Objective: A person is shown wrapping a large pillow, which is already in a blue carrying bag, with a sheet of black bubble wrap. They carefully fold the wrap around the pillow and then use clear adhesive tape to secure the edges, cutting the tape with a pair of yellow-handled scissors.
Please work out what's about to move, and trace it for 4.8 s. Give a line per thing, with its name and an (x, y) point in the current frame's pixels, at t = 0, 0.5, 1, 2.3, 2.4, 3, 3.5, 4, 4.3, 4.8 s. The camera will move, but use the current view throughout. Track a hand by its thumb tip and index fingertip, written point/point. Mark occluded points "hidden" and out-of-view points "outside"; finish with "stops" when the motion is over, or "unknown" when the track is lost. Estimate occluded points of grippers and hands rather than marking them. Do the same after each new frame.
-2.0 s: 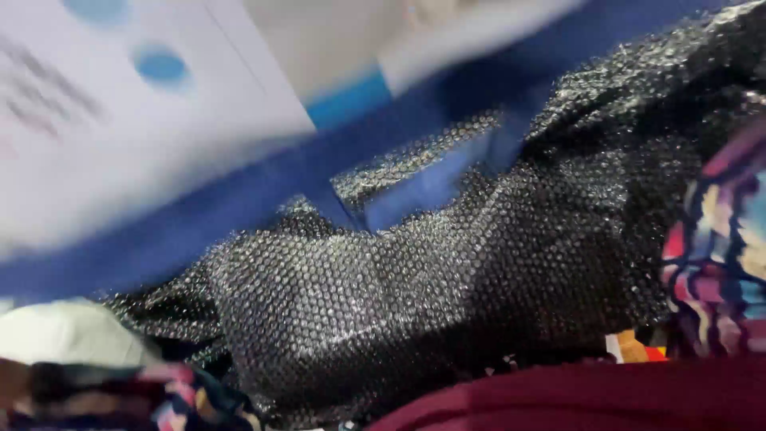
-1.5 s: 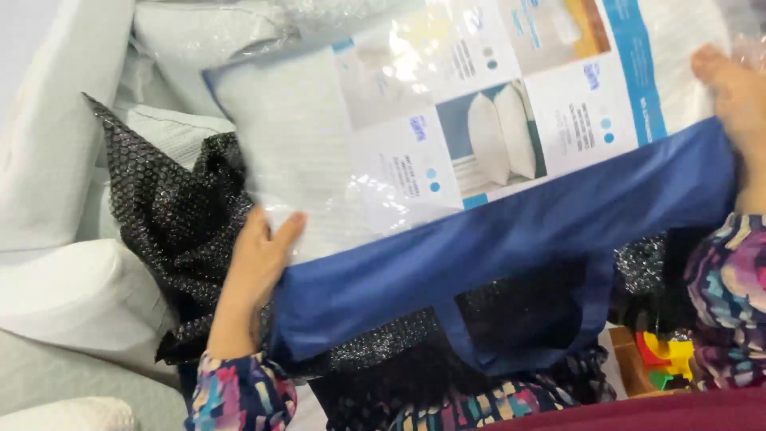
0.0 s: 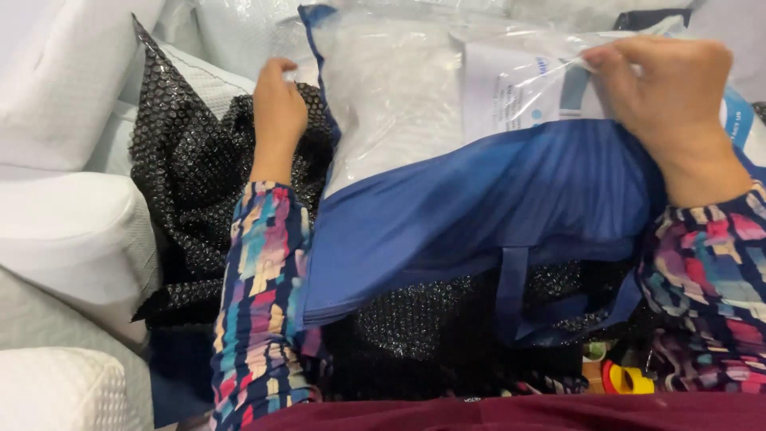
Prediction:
pillow in blue carrying bag: (491, 150) (477, 137) (462, 123) (473, 174) (495, 172) (567, 150) (588, 134) (573, 142) (580, 143) (550, 147)
black bubble wrap sheet: (209, 192) (220, 200) (192, 160) (199, 121) (199, 121) (765, 84) (674, 94) (594, 198) (534, 277) (534, 277)
left hand: (292, 81)/(299, 66) (336, 84)/(334, 55) (293, 53)/(290, 19) (242, 155)/(240, 135) (292, 154)/(282, 115) (659, 50)/(625, 13) (663, 34)/(628, 29) (659, 31)/(631, 29) (595, 20)/outside (340, 140)/(304, 128)

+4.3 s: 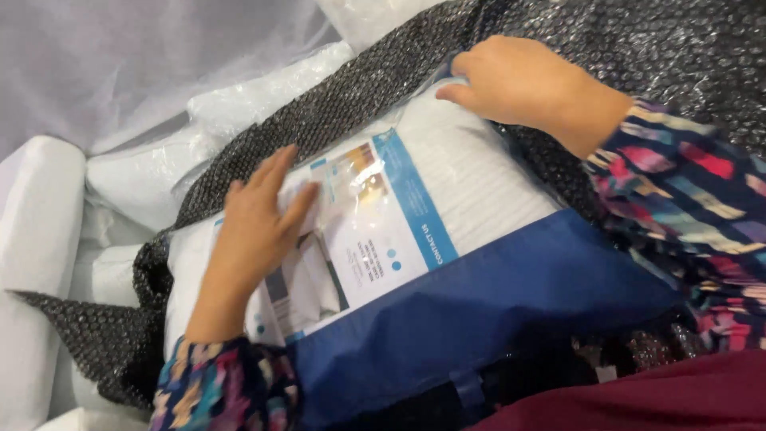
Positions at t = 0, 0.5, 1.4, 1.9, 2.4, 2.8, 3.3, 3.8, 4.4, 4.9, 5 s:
pillow in blue carrying bag: (401, 257) (361, 286) (364, 261) (367, 264) (340, 301) (340, 325) (327, 326) (341, 322) (369, 288) (369, 285) (366, 270)
left hand: (315, 189)/(295, 150) (161, 365)/(148, 346) (160, 354)/(139, 328) (166, 363)/(146, 340) outside outside outside outside outside (260, 409)/(224, 392) (265, 368)/(238, 354)
right hand: (441, 94)/(472, 84) (497, 190)/(497, 172) (513, 164)/(501, 151) (508, 178)/(502, 158) unknown

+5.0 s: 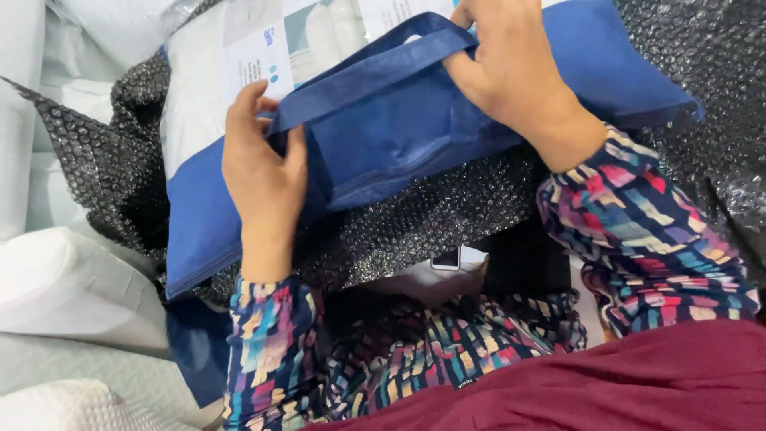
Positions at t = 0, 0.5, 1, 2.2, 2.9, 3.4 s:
pillow in blue carrying bag: (395, 90) (395, 87) (399, 97) (380, 110) (289, 104) (268, 123)
black bubble wrap sheet: (419, 215) (419, 215) (419, 215) outside (531, 71) (495, 87)
left hand: (299, 126)/(278, 92) (425, 78)/(395, 36) (455, 106)/(430, 56) (452, 113)/(432, 64) (417, 18)/outside outside
right hand: (445, 35)/(470, 37) (451, 85)/(446, 12) (594, 28)/outside outside (383, 94)/(387, 98) (561, 158)/(529, 146)

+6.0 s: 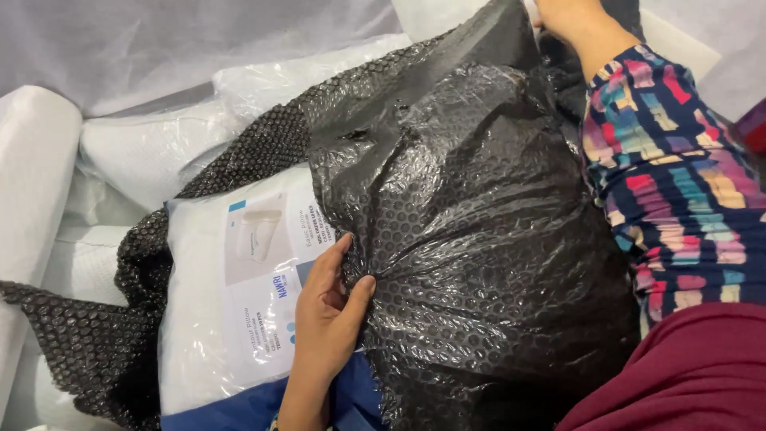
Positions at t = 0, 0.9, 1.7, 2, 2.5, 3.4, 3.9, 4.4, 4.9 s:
pillow in blue carrying bag: (257, 299) (250, 339) outside (250, 410) (242, 386) (252, 383) (311, 353) (219, 356) (237, 335)
black bubble wrap sheet: (461, 227) (493, 283) (506, 366) (536, 410) (541, 422) outside (484, 383) outside outside
left hand: (368, 279)/(346, 237) (356, 277)/(331, 232) (400, 344)/(364, 285) outside/(437, 333) (448, 419)/(436, 326) outside outside (318, 326)/(312, 317) (339, 306)/(323, 311)

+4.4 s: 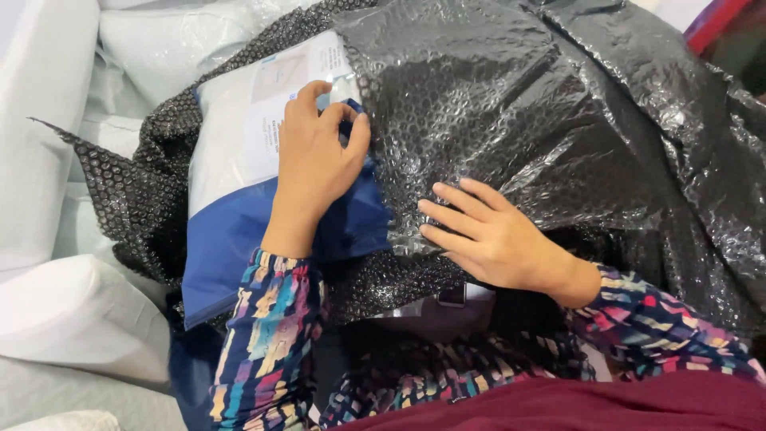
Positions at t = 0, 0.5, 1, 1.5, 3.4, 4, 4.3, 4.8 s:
pillow in blue carrying bag: (263, 186) (274, 179) (264, 180) (269, 176) (394, 148) (409, 149) (405, 143) (393, 120)
black bubble wrap sheet: (473, 138) (487, 136) (509, 139) (504, 148) outside stops
left hand: (363, 119)/(354, 125) (372, 127)/(358, 134) (376, 124)/(360, 127) (379, 132)/(366, 143) (396, 135)/(374, 107) (209, 126)/(178, 132) (202, 124)/(184, 137) (248, 90)/(214, 76)
right hand: (444, 247)/(426, 230) (447, 256)/(423, 241) (595, 228)/(579, 208) (594, 254)/(576, 230) (689, 4)/outside (544, 27)/(544, 37) (545, 24)/(545, 24) (500, 2)/outside

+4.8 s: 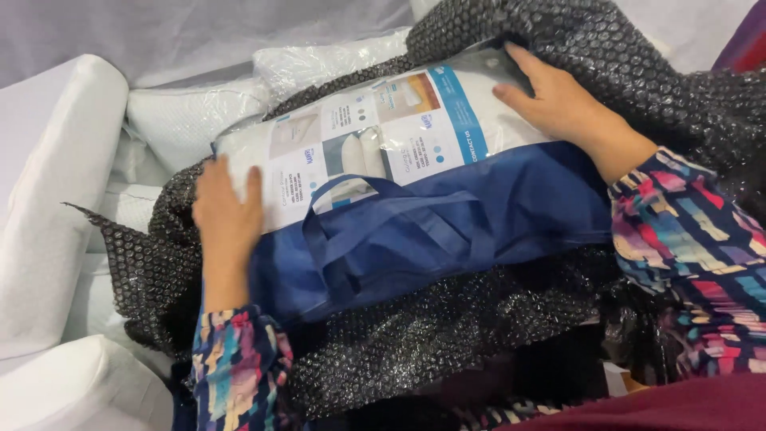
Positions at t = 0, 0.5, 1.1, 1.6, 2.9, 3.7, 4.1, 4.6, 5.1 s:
pillow in blue carrying bag: (401, 186) (396, 197) (399, 206) (413, 204) (409, 201) (279, 228) (287, 233) (288, 230) (290, 227)
black bubble wrap sheet: (592, 66) (592, 66) (592, 66) (592, 66) (603, 107) (550, 215) (511, 192) (555, 227) (518, 217)
left hand: (262, 171)/(229, 157) (411, 239)/(392, 193) (449, 381)/(440, 360) (368, 296)/(376, 278) (407, 168)/(405, 164) (399, 163)/(383, 153) (388, 169)/(379, 152) (386, 166)/(378, 154) (377, 165)/(376, 161)
right hand: (501, 86)/(512, 45) (468, 192)/(452, 140) (543, 321)/(534, 317) (479, 287)/(465, 282) (604, 65)/(599, 69) (469, 389)/(437, 376) (608, 312)/(696, 275) (555, 354)/(521, 340) (539, 175)/(516, 169)

